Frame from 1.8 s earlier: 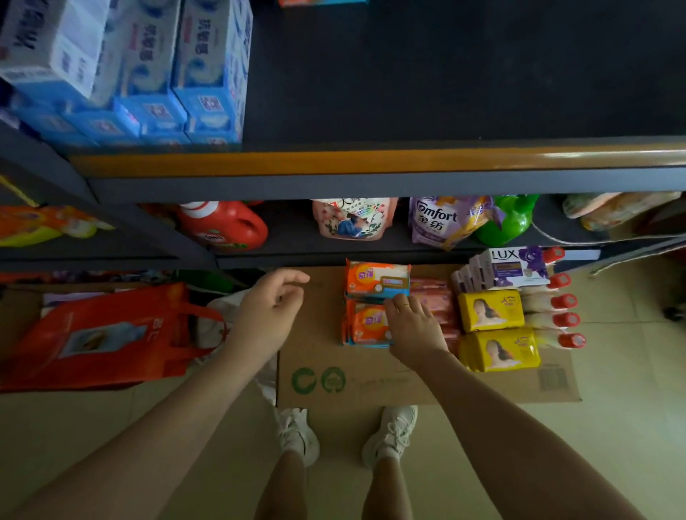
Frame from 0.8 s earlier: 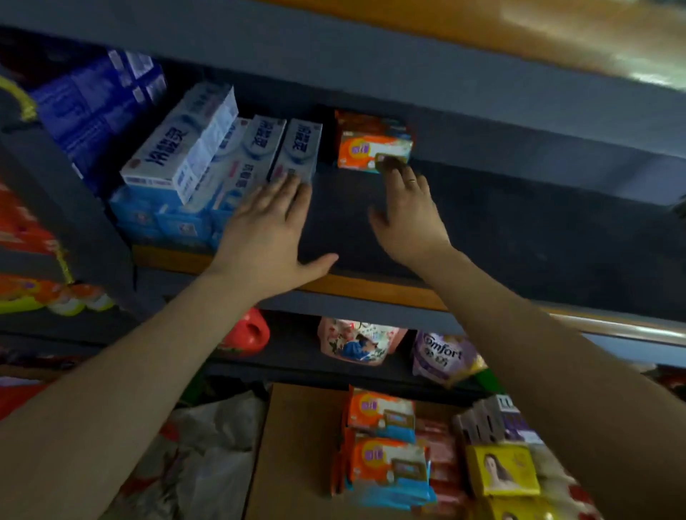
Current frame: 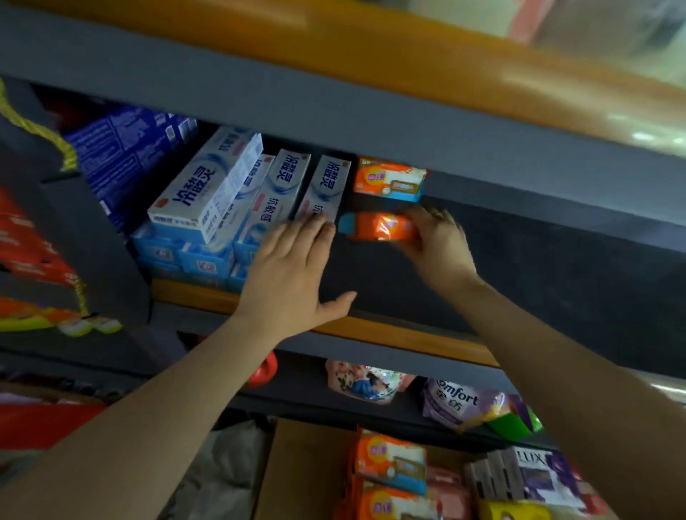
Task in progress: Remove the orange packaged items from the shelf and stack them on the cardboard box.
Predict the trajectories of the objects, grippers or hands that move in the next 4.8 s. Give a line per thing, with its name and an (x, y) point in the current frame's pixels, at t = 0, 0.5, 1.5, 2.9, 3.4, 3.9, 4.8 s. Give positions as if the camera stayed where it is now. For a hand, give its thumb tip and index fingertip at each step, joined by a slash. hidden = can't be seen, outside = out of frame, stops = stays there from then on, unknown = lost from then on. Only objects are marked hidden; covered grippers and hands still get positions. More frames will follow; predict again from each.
orange and blue soap pack: (381, 226) (417, 370) outside outside stops
orange and blue soap pack: (389, 179) (389, 179) (389, 179) (389, 179) (389, 179) (381, 177) (394, 349)
left hand: (348, 287)/(316, 230) (437, 409)/(413, 334) outside/(429, 518) (356, 426)/(373, 418) (371, 327)/(339, 241) (365, 298)/(339, 247) (410, 371)/(394, 308)
right hand: (395, 236)/(398, 207) (413, 414)/(422, 359) outside/(455, 499) (394, 459)/(403, 412) (430, 278)/(415, 273) (405, 202)/(409, 155) (399, 373)/(399, 325)

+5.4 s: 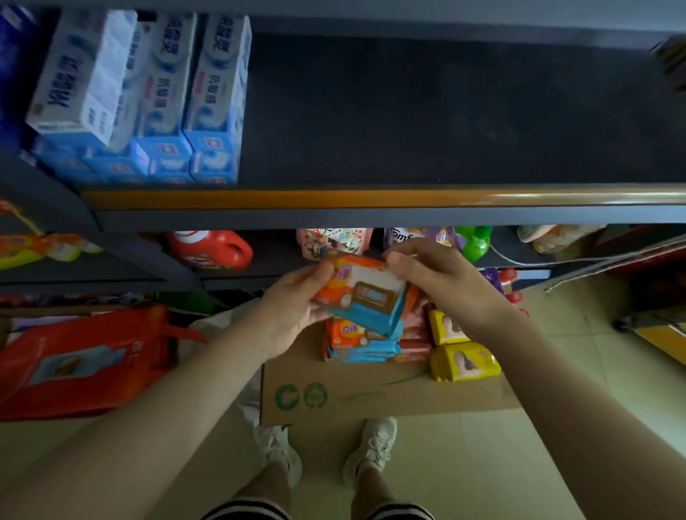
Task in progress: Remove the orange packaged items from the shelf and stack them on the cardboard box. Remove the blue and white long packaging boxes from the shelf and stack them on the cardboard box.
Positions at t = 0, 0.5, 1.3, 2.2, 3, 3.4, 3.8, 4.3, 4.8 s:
orange and blue soap pack: (364, 292) (388, 349) (373, 316) (364, 322) stops
blue and white toothpaste box: (218, 80) (218, 80) (218, 80) (208, 119) (236, 279) (317, 342) (386, 487) (417, 502) outside
left hand: (334, 267)/(344, 269) (366, 330)/(369, 352) (343, 314)/(341, 306) (92, 201)/(112, 174) (190, 220)/(191, 197) (267, 310)/(265, 273) (321, 494)/(314, 363) (302, 395)/(319, 403) (326, 400)/(339, 394)
right hand: (382, 256)/(382, 265) (402, 311)/(392, 322) (379, 323)/(391, 304) (183, 103)/(200, 69) (279, 351)/(289, 300) (361, 391)/(385, 345) (410, 491)/(414, 421) (559, 506)/(484, 461) outside

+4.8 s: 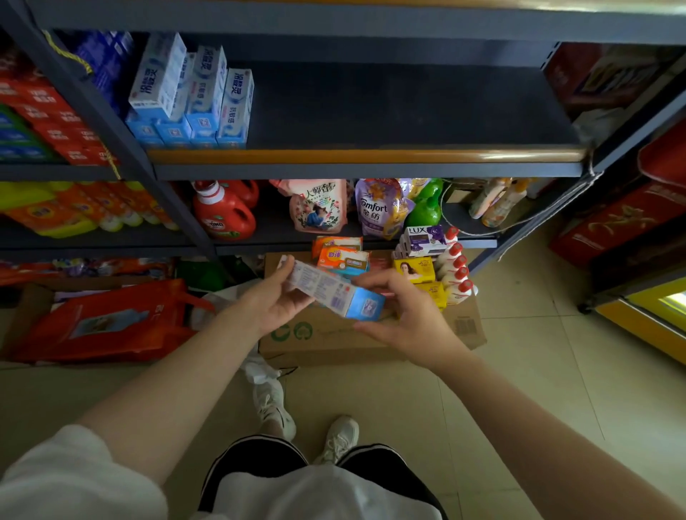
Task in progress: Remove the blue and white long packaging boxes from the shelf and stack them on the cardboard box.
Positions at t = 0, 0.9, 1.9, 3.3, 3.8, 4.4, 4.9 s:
blue and white toothpaste box: (330, 288) (295, 287) (299, 302) stops
blue and white toothpaste box: (236, 105) (236, 105) (236, 105) (297, 190) (288, 214) (253, 234) (265, 275)
left hand: (298, 258)/(308, 267) (270, 270)/(273, 267) (211, 152)/(220, 138) (270, 225)/(276, 186) (268, 222)/(283, 216) (246, 233)/(272, 250) (259, 286)/(262, 280)
right hand: (353, 324)/(358, 287) (290, 323)/(306, 314) (264, 173)/(262, 175) (304, 160)/(318, 134) (318, 159)/(322, 159) (285, 179)/(292, 189) (285, 246)/(293, 245)

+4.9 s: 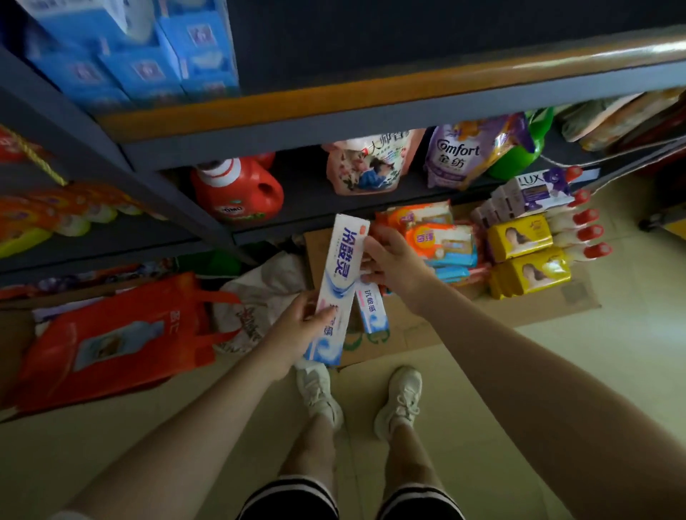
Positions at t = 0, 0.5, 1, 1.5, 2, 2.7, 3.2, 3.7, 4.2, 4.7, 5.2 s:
blue and white toothpaste box: (338, 289) (366, 285) (369, 293) stops
blue and white toothpaste box: (195, 27) (195, 27) (195, 27) outside (272, 4) (304, 197) (346, 210) (375, 244) (348, 283) (371, 289) (372, 277)
left hand: (334, 308)/(333, 295) (361, 294)/(355, 307) (234, 187)/(236, 140) (146, 113)/(128, 32) (188, 82)/(170, 1) (311, 250)/(317, 159) (336, 186)/(351, 188) (334, 190)/(363, 183) (351, 262)/(353, 252) (386, 276)/(356, 268) (372, 259)/(363, 265)
right hand: (362, 243)/(367, 235) (400, 274)/(389, 276) (324, 108)/(299, 100) (192, 23)/outside (269, 41)/(278, 11) (318, 255)/(324, 188) (388, 285)/(418, 223) (390, 311)/(383, 283) (403, 287)/(404, 282) (406, 295)/(403, 297) (415, 292)/(409, 292)

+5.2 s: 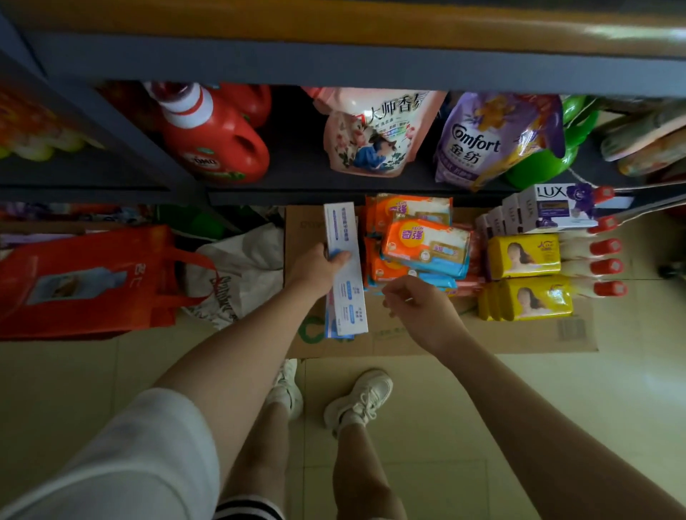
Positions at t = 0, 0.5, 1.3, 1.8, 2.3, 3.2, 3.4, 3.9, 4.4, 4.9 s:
blue and white toothpaste box: outside outside outside outside (232, 123) outside outside outside hidden outside
left hand: (350, 248)/(340, 252) (227, 189)/(234, 161) outside outside (164, 139)/outside outside outside unknown
right hand: (388, 294)/(381, 292) (295, 122)/(278, 114) outside (234, 104)/(244, 15) (256, 213)/(292, 127) outside outside outside unknown

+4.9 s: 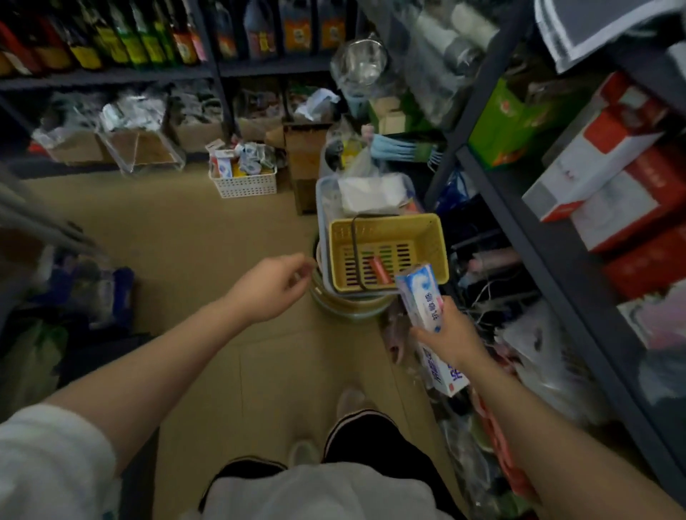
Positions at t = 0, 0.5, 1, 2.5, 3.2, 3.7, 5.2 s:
blue and white toothpaste box: (432, 328) (406, 258) (396, 262) hidden hidden hidden hidden
left hand: (307, 277)/(313, 266) (340, 194)/(346, 190) (361, 192)/(361, 199) outside unknown
right hand: (409, 328)/(428, 310) (394, 246)/(404, 249) (391, 244)/(402, 260) outside unknown

